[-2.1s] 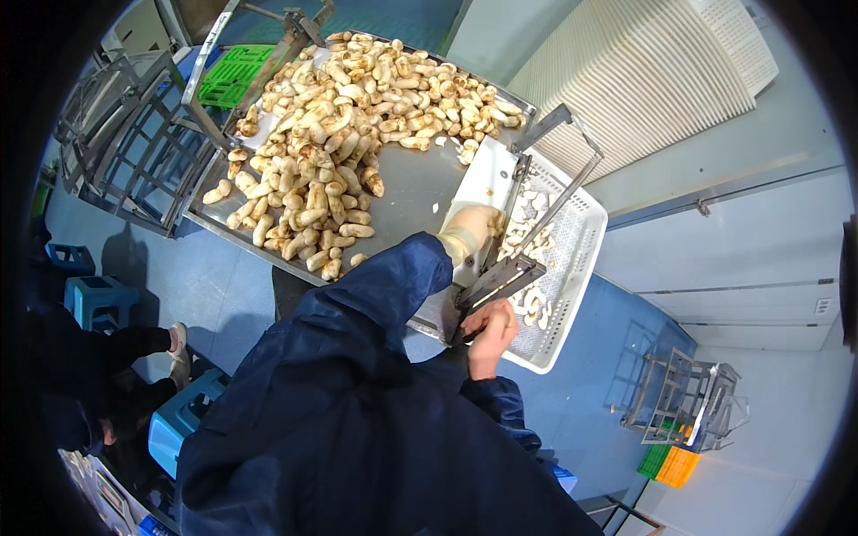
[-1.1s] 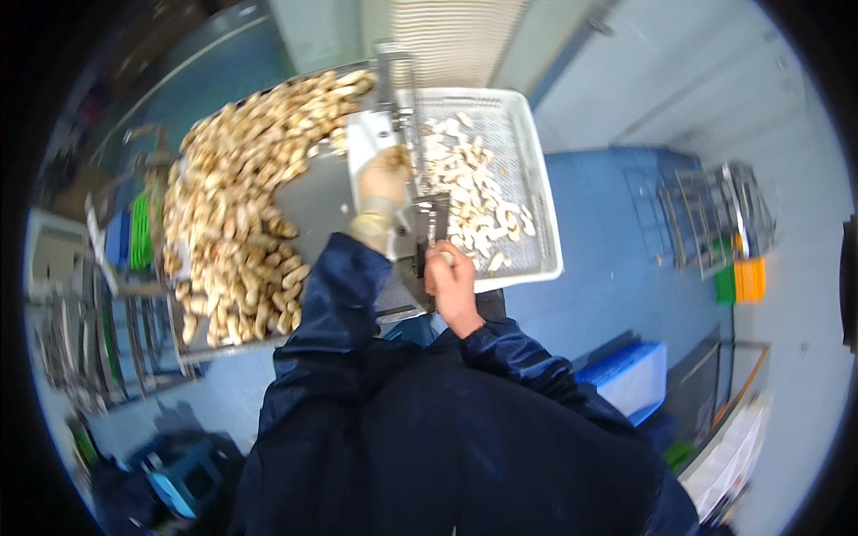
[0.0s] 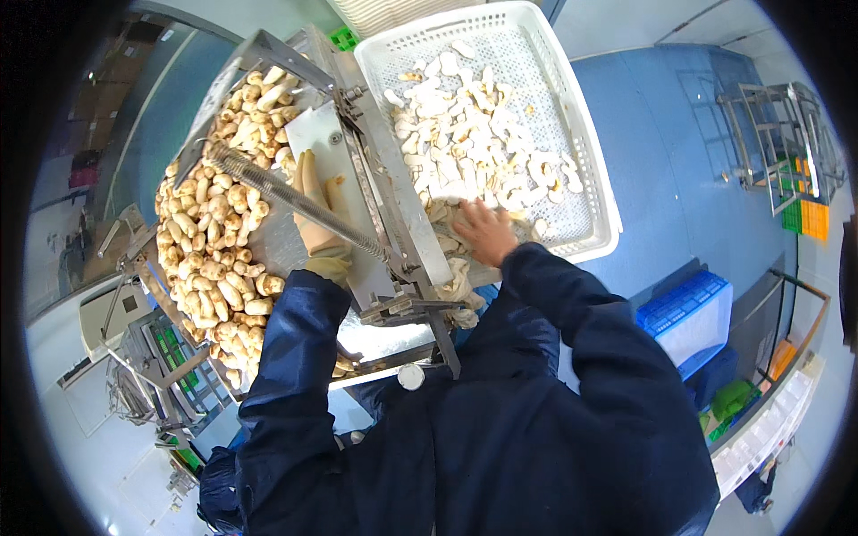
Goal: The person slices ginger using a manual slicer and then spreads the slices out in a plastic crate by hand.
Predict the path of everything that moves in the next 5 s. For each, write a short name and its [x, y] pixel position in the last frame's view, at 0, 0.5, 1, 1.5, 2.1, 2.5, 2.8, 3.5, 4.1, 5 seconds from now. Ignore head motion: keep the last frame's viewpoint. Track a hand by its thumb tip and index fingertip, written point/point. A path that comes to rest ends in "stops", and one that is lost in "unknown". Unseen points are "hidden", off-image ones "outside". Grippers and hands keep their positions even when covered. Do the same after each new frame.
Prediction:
left hand: [328, 180]/[307, 153] [326, 184]/[310, 159] [325, 192]/[311, 165] [324, 196]/[309, 168] [324, 200]/[309, 169] [329, 196]/[311, 166] [325, 201]/[306, 172] stops
right hand: [471, 247]/[455, 222] [464, 193]/[450, 164] [490, 189]/[469, 161] [422, 162]/[418, 132] [434, 91]/[447, 67] [446, 68]/[447, 46] [457, 102]/[477, 78] [480, 71]/[489, 46] [461, 86]/[464, 61] [452, 151]/[449, 118]

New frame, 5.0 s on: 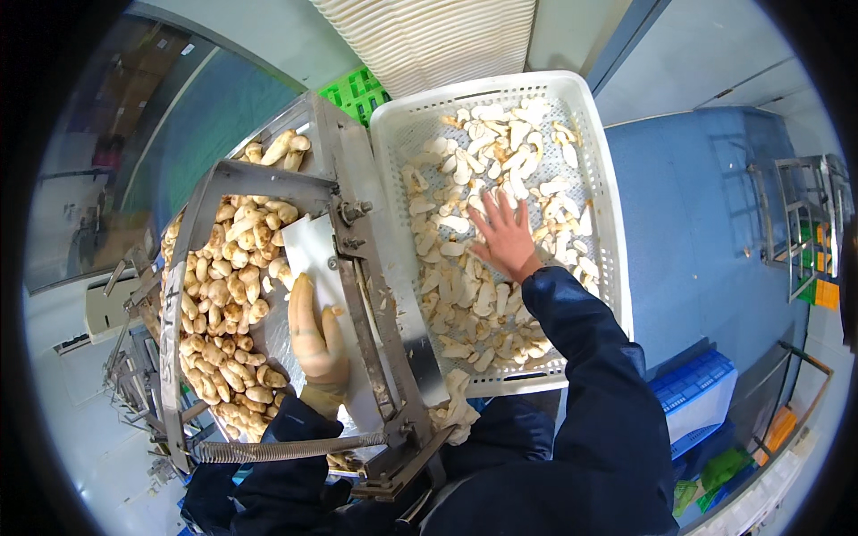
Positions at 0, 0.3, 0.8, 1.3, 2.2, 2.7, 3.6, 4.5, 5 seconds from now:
pile of ginger slices: [496, 234] [491, 235] [494, 218] [503, 205] [498, 205] [506, 208] [494, 223] [491, 235] [498, 231]
right hand: [471, 244]/[472, 206] [508, 191]/[521, 158] [429, 170]/[427, 141] [413, 158]/[414, 135] [423, 155]/[413, 133] [411, 158]/[411, 135] [453, 159]/[463, 126] [479, 179]/[490, 147] [473, 254]/[478, 218]

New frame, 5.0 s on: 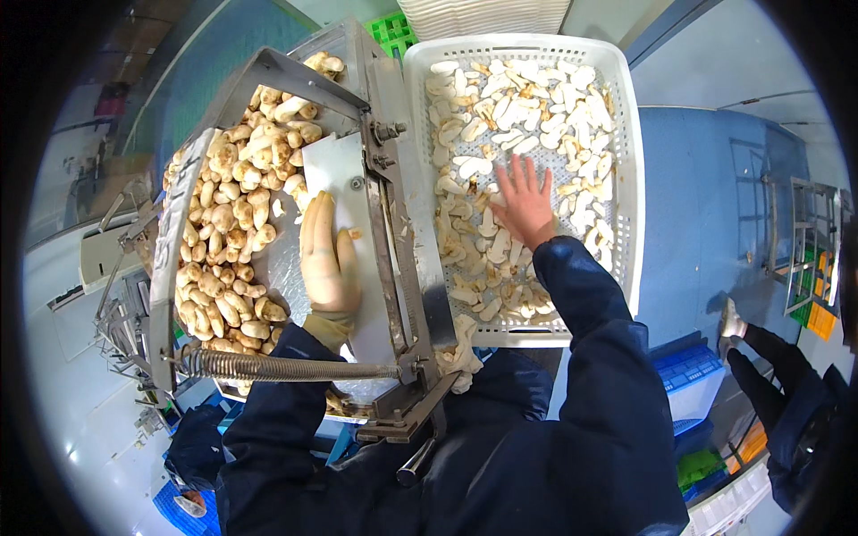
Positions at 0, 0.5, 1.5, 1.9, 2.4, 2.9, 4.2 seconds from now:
right hand: [493, 201]/[502, 166] [485, 187]/[488, 153] [472, 169]/[484, 137] [507, 125]/[523, 100] [562, 153]/[581, 129] [479, 188]/[478, 154] [477, 182]/[484, 147]

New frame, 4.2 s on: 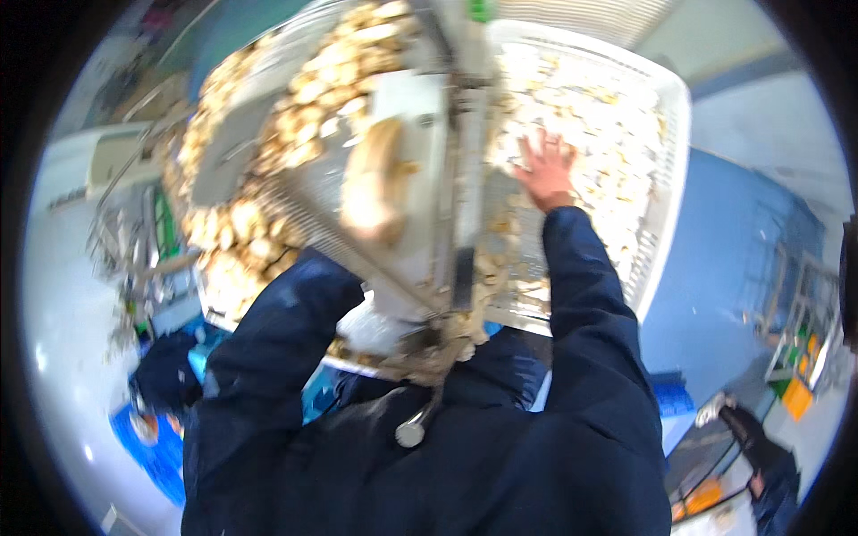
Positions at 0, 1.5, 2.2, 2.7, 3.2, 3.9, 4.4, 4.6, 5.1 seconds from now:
metal slicer lever with blade: [432, 351] [442, 341] [443, 350] [450, 332] [398, 367] [438, 343] [416, 344] [447, 343] [450, 314]
pile of ginger slices: [570, 167] [549, 192] stops
ginger piece: hidden [325, 269] [394, 237] [466, 210] [459, 210] [468, 206] [461, 203] [473, 211] [462, 207]
left hand: [396, 172]/[394, 134] [335, 277]/[339, 253] [400, 254]/[405, 237] [465, 214]/[469, 196] [462, 215]/[456, 198] [458, 199]/[468, 188] [452, 199]/[465, 192] [459, 194]/[479, 194] [467, 211]/[473, 201]
right hand: [519, 166]/[534, 136] [447, 355]/[445, 353] [468, 354]/[471, 367] [449, 353]/[446, 356] [446, 369]/[435, 373] [454, 361]/[452, 381] [456, 358]/[455, 384] [453, 366]/[454, 382] [476, 345]/[479, 361]

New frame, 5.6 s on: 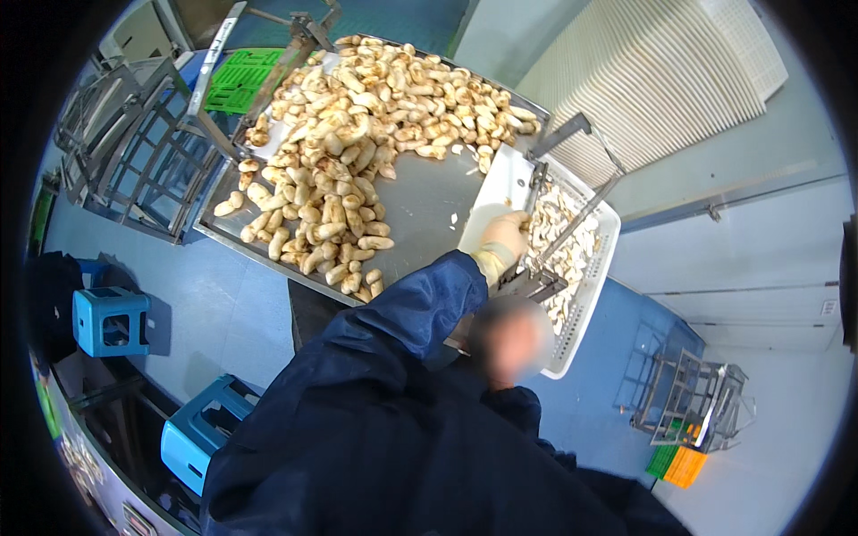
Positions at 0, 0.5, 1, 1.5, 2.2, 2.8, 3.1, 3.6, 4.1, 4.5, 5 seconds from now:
ginger piece: [430, 153] [436, 149] [513, 222] [512, 240] [517, 238] [522, 242] [523, 239] [547, 233] hidden hidden hidden
ginger piece: [375, 243] [375, 243] [375, 243] [375, 243] [375, 243] [375, 243] [375, 243] [375, 243] [454, 230] [518, 226] [520, 233]
left hand: [528, 232]/[532, 221] [438, 159]/[442, 153] [511, 228]/[512, 214] [508, 230]/[511, 235] [517, 242]/[523, 243] [523, 236]/[525, 241] [518, 233]/[522, 238] [536, 234]/[543, 224] [436, 245]/[434, 234] [517, 231]/[515, 218] [513, 236]/[517, 227]
right hand: [501, 316]/[506, 317] [492, 325]/[510, 311] [502, 323]/[521, 306] [541, 298]/[533, 320] [534, 307]/[527, 328] [521, 313]/[515, 332] [530, 307]/[524, 328] [520, 311]/[513, 332] stops

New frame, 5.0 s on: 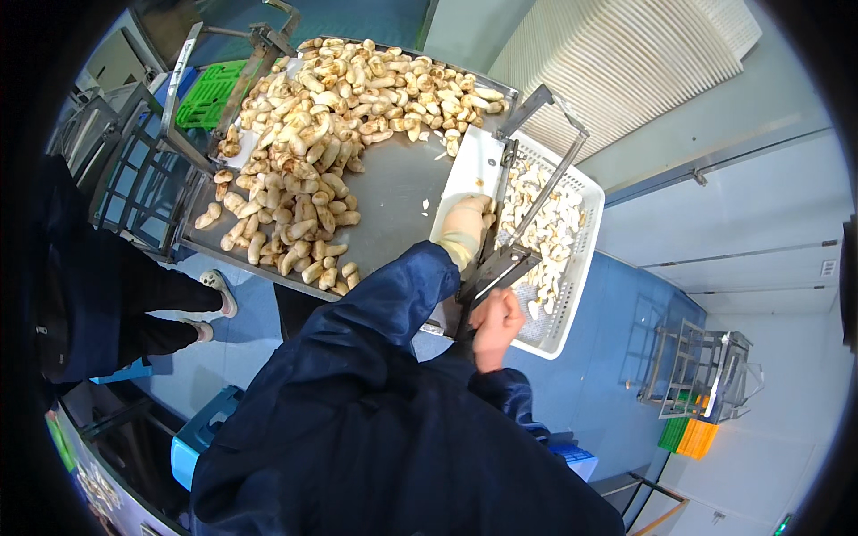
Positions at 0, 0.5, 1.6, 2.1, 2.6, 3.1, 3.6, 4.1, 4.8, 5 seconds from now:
ginger piece: [488, 212] [489, 211] [493, 213] [514, 201] hidden hidden hidden hidden hidden hidden
ginger piece: hidden hidden hidden hidden [348, 203] [499, 195] [506, 204] [486, 211] [494, 213] [487, 207]
left hand: [486, 216]/[489, 207] [488, 211]/[497, 209] [486, 218]/[497, 208] [513, 209]/[517, 191] [351, 235]/[357, 198] [484, 194]/[485, 199] [511, 209]/[512, 213] [483, 212]/[490, 202] stops
right hand: [495, 286]/[493, 309] [503, 281]/[496, 302] [497, 287]/[493, 306] [496, 292]/[490, 310] [506, 287]/[500, 305] [512, 277]/[506, 301] [520, 284]/[510, 306] [513, 276]/[512, 301] [496, 290]/[491, 312] [514, 271]/[509, 294]

